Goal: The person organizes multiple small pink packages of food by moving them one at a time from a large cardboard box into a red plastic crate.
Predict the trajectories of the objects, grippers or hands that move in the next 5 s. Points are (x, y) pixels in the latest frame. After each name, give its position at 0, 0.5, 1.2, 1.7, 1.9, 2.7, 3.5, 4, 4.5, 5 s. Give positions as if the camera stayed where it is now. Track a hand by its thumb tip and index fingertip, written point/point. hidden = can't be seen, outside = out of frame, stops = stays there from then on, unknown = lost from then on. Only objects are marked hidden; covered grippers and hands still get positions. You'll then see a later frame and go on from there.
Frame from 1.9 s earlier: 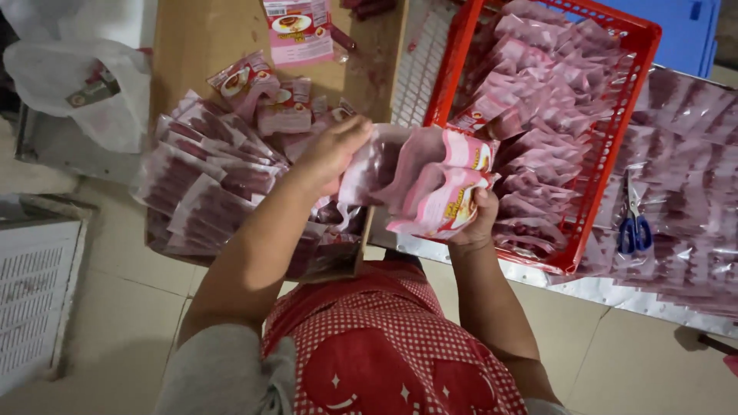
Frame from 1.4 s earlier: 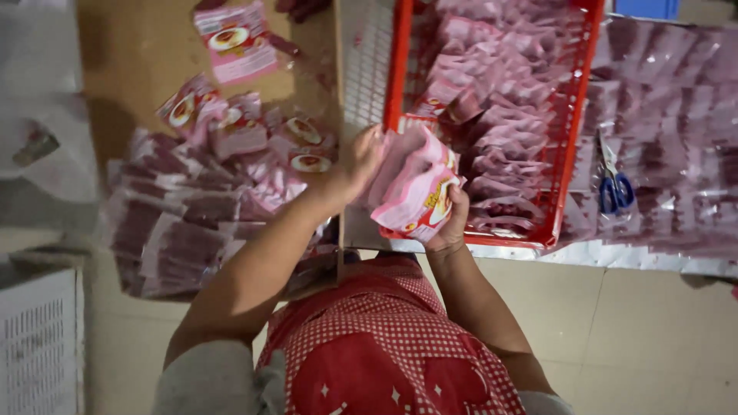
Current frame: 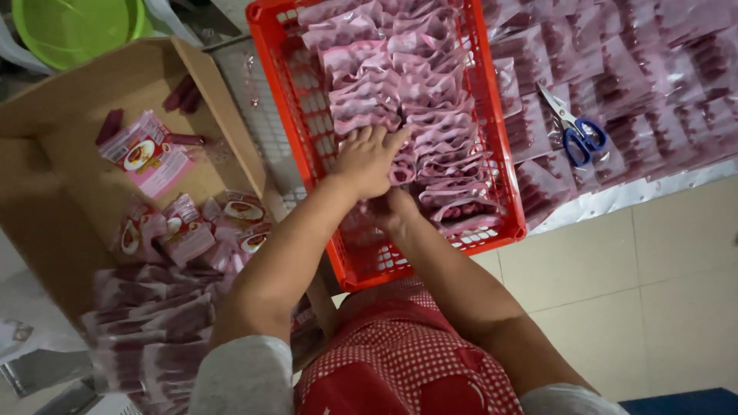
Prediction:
stack of pink food packages: (392, 164) (378, 160) (365, 190) (365, 190) (365, 190) hidden hidden hidden hidden hidden
pink sausage package: (254, 242) (254, 242) (272, 248) (248, 261) (223, 267) (362, 193) (347, 230) hidden hidden hidden
pink sausage package: (240, 212) (240, 212) (240, 212) (240, 212) (240, 212) (240, 212) (248, 263) (325, 235) (342, 226) (339, 229)
pink sausage package: hidden hidden hidden hidden hidden (254, 275) (254, 275) (254, 275) (259, 269) (233, 263)
left hand: (388, 180)/(408, 133) (357, 237)/(352, 206) (254, 262)/(245, 256) (237, 277)/(230, 277) (195, 283)/(178, 292) (235, 229)/(245, 239) (189, 243)/(193, 249) (235, 265)/(227, 252) (249, 261)/(229, 256) (219, 264)/(221, 261)
right hand: (375, 186)/(369, 176) (382, 171)/(369, 163) (359, 210)/(358, 209) (309, 249)/(305, 232) (247, 276)/(233, 238) (380, 198)/(356, 187) (342, 221)/(293, 200) (341, 217)/(318, 219) (358, 210)/(337, 206) (370, 205)/(336, 201)

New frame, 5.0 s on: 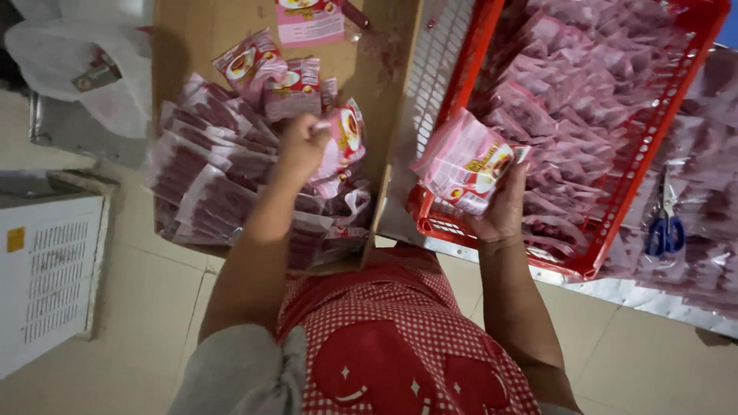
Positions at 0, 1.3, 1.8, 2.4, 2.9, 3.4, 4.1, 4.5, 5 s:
pink sausage package: (339, 138) (482, 174) (480, 175) hidden hidden hidden hidden hidden hidden
pink sausage package: hidden (333, 158) (336, 145) (471, 176) (495, 183) (493, 181) hidden hidden hidden
pink sausage package: (293, 90) (293, 90) (293, 90) (293, 90) (299, 86) (290, 80) (494, 186) (476, 210) (483, 214)
left hand: (327, 131)/(325, 131) (323, 161)/(299, 141) (324, 150)/(318, 138) (489, 147)/(474, 137) (313, 119)/(299, 87) (282, 83)/(281, 69) (489, 227)/(505, 218) (445, 264)/(476, 231) (445, 203)/(439, 148)
right hand: (530, 157)/(485, 140) (515, 171)/(489, 156) (550, 165)/(498, 140) (523, 175)/(471, 151) (540, 178)/(509, 161) (540, 179)/(506, 159) (528, 176)/(469, 170) (532, 196)/(465, 180) (539, 207)/(475, 182)

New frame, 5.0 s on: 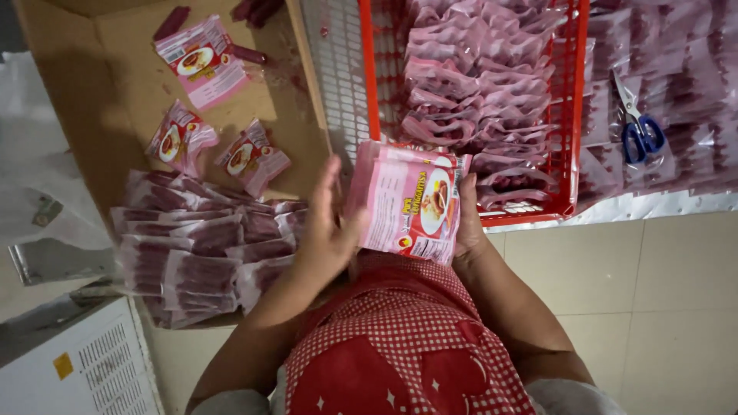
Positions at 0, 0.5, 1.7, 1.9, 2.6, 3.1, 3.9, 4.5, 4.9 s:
pink sausage package: (411, 207) (419, 218) (458, 159) (454, 147) (446, 160) (449, 166) (446, 163) hidden hidden
pink sausage package: (253, 158) (253, 158) (253, 158) (253, 158) (253, 158) (253, 158) (241, 150) (249, 149) (320, 201)
left hand: (375, 210)/(348, 160) (392, 228)/(376, 149) (445, 176)/(459, 149) (461, 165)/(460, 153) (426, 178)/(431, 150) (400, 202)/(404, 181) (289, 169)/(275, 141) (251, 147)/(254, 136) (295, 189)/(308, 175)
right hand: (470, 175)/(410, 171) (474, 180)/(429, 202) (437, 170)/(427, 165) (461, 168)/(445, 163) (469, 153)/(451, 147) (467, 152)/(447, 147) (467, 166)/(437, 163) (382, 184)/(366, 168) (351, 182)/(336, 180)

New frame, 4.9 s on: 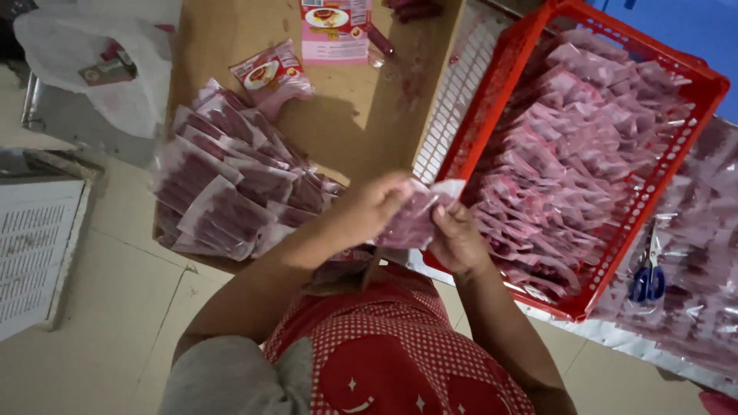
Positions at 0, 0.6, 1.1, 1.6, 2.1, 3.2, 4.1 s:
pink sausage package: (415, 213) (461, 226) (472, 209) (457, 242) (468, 248) (518, 272) (491, 258)
pink sausage package: (271, 77) (269, 67) (285, 77) (449, 202) (471, 215) (507, 269) (483, 257)
left hand: (408, 194)/(419, 186) (303, 101)/(302, 65) (251, 53)/(258, 57) (436, 158)/(447, 151) (474, 245)/(465, 173) (485, 265)/(516, 263) (466, 261)/(460, 251)
right hand: (437, 208)/(419, 197) (495, 231)/(461, 210) (508, 220)/(477, 191) (502, 226)/(461, 190) (495, 223)/(483, 216) (514, 288)/(522, 255) (496, 268)/(494, 259)

